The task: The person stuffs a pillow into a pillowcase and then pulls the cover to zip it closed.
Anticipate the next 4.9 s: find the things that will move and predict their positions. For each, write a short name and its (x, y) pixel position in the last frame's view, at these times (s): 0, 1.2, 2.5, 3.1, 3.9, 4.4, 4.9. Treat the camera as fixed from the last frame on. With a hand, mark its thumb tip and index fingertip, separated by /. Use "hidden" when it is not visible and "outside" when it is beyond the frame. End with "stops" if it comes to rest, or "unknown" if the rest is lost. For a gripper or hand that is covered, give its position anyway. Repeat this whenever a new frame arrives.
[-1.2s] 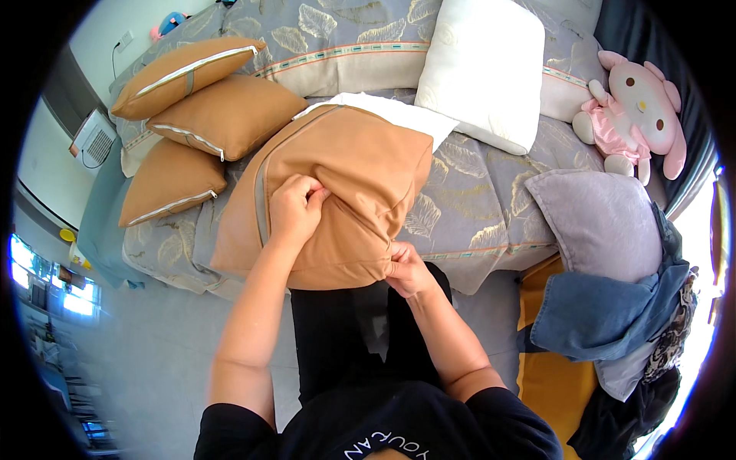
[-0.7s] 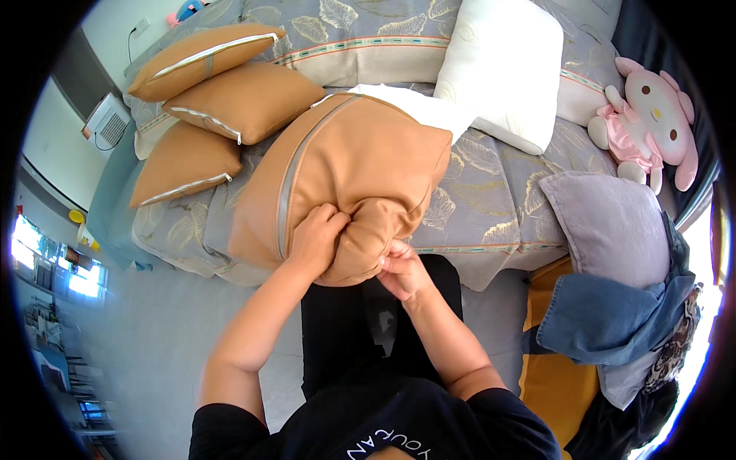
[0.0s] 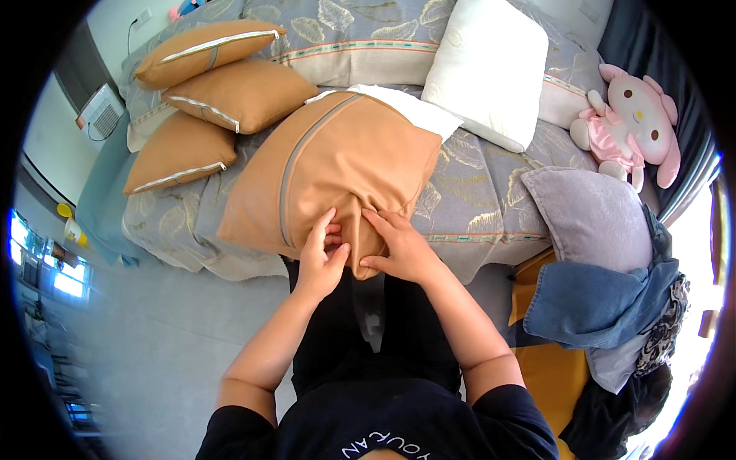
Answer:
tan pillowcase with gray stripe: (331, 178) (339, 184) (340, 193) (343, 188) (331, 193) (362, 115) (377, 123)
white pillow insert: (414, 109) (433, 120) (431, 122) (446, 132) (425, 116) (465, 172) (434, 199)
left hand: (347, 247)/(334, 210) (320, 212)/(333, 212) (330, 254)/(342, 244) (287, 223)/(239, 196) (299, 232)/(250, 215) (323, 91)/(314, 58) (388, 178)/(392, 156)
right hand: (368, 262)/(369, 207) (393, 205)/(397, 209) (345, 229)/(353, 192) (423, 194)/(441, 173) (414, 151)/(422, 155) (374, 169)/(384, 154) (499, 229)/(513, 221)

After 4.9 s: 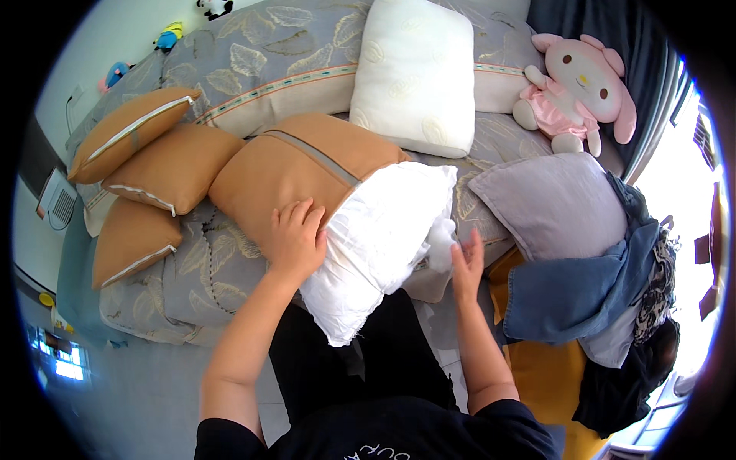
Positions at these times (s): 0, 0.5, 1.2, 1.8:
tan pillowcase with gray stripe: (297, 178) (293, 159) (283, 178) (281, 176)
white pillow insert: (374, 242) (327, 232) (340, 243) (341, 233)
left hand: (322, 233)/(320, 209) (286, 203)/(281, 184) (328, 253)/(336, 228) (305, 268)/(307, 248)
right hand: (452, 248)/(466, 233) (316, 289)/(306, 262) (326, 305)/(321, 272) (322, 265)/(315, 234)

